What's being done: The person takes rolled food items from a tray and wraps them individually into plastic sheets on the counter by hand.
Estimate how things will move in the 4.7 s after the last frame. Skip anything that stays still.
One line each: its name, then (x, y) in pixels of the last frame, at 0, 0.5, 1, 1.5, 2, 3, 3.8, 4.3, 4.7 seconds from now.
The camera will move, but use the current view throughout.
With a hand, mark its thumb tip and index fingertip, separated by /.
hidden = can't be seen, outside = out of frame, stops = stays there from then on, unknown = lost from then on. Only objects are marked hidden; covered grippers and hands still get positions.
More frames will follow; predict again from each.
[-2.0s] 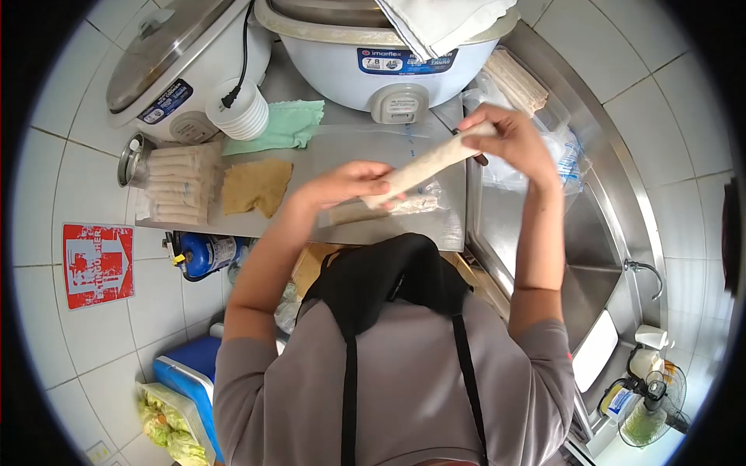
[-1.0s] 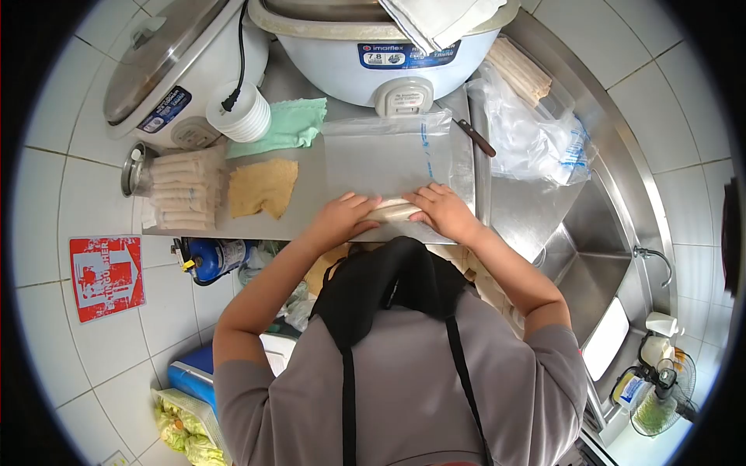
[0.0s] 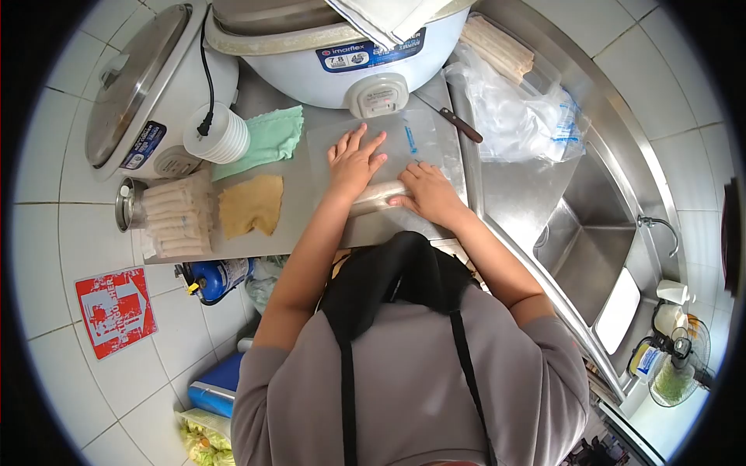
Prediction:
pale food roll: hidden hidden hidden (500, 44) (500, 43) (519, 13) (390, 149) (372, 176) (387, 174)
left hand: (383, 159)/(383, 137) (369, 153)/(346, 124) (323, 172)/(311, 154) (311, 188)/(308, 174) (310, 186)/(312, 174) (344, 186)/(347, 174) (344, 154)/(353, 152) (337, 193)/(339, 180) (387, 219)/(378, 175)
right hand: (393, 201)/(404, 181) (430, 172)/(427, 164) (529, 63)/(531, 62) (516, 58)/(519, 58) (512, 59)/(520, 61) outside (437, 139)/(429, 127) (422, 171)/(407, 162) (415, 127)/(411, 120)

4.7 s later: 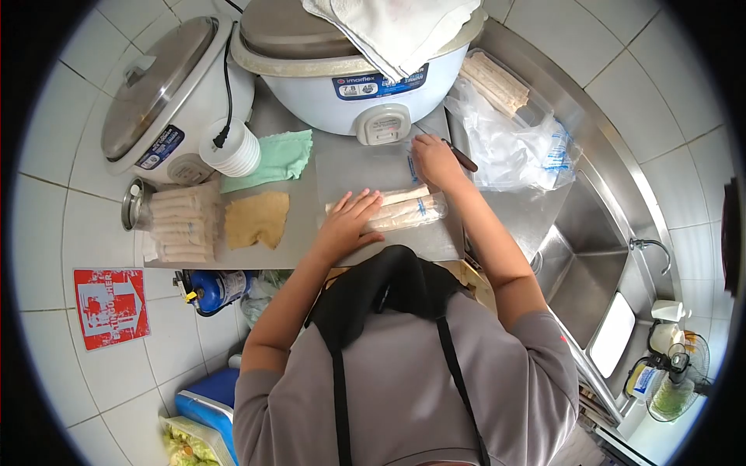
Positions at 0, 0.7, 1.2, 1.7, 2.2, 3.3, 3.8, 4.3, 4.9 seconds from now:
clear plastic wrap with food rolls: (387, 209) (388, 218) (383, 229) (378, 205) (365, 212) (169, 255) (220, 187) (244, 203) (253, 197)
yellow cloth: (256, 219) (256, 219) (256, 219) (256, 219) (256, 219) (256, 219) (246, 219) (254, 251) (245, 232)
left hand: (386, 239)/(380, 197) (362, 218)/(363, 212) (361, 241)/(365, 236) (346, 188)/(348, 189) (346, 202)/(352, 195) (174, 284)/(170, 274) (268, 216)/(244, 199) (267, 262)/(253, 240) (237, 240)/(230, 223)
right hand: (415, 155)/(412, 148) (410, 231)/(400, 169) (392, 240)/(377, 208) (390, 184)/(391, 179) (375, 234)/(358, 183) (171, 259)/(164, 238) (226, 201)/(222, 175) (249, 216)/(236, 194) (308, 212)/(304, 192)

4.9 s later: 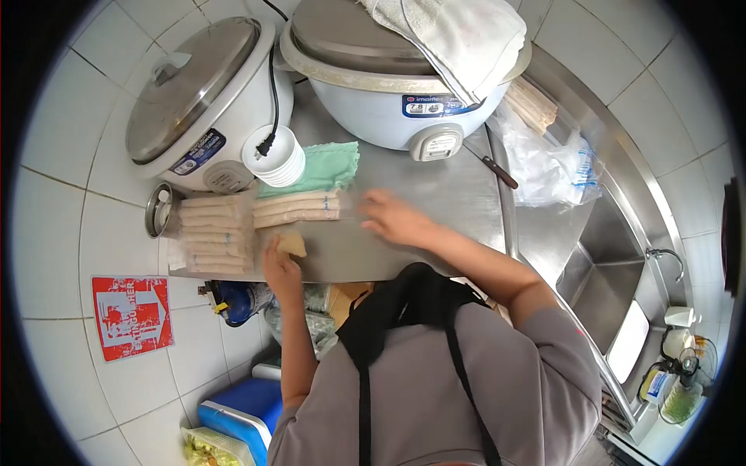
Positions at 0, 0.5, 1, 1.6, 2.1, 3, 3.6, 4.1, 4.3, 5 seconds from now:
yellow cloth: (290, 245) (321, 138) (325, 156) stops
clear plastic sheet: (541, 168) (541, 168) (537, 151) (581, 147) (553, 186) (435, 194) (425, 205) (439, 211) (430, 209) (437, 210)
left hand: (283, 253)/(276, 235) (340, 152)/(335, 136) (425, 191)/(424, 176) (544, 200)/(550, 171) (527, 156)/(536, 157) (427, 194)/(408, 168) (421, 231)/(403, 204) (436, 218)/(435, 200) (408, 177)/(401, 163) (464, 207)/(454, 193)
right hand: (365, 227)/(360, 206) (507, 193)/(505, 185) (528, 149)/(532, 146) (604, 131)/(599, 131) (564, 185)/(600, 155) (404, 216)/(404, 180) (443, 239)/(461, 200) (449, 182)/(446, 172) (444, 174)/(443, 168) (473, 211)/(471, 202)

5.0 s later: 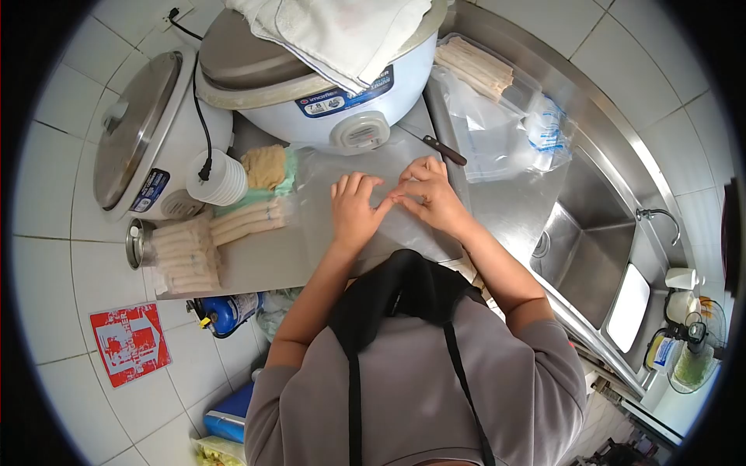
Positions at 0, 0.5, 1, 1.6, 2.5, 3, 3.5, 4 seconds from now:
pale food roll: hidden hidden hidden (482, 62) (479, 60) (471, 57) (499, 55) (337, 227)
left hand: (394, 197)/(380, 185) (384, 199)/(376, 191) (364, 205)/(361, 200) (318, 238)/(316, 235) (313, 236)/(311, 234) (314, 237)/(312, 236) (324, 249)/(322, 245) (344, 266)/(345, 257)
right hand: (401, 201)/(395, 192) (546, 206)/(554, 211) (551, 136)/(554, 142) (491, 87)/(502, 81) (474, 65)/(485, 68) (462, 65)/(471, 57) (506, 67)/(500, 57) (366, 234)/(349, 217)

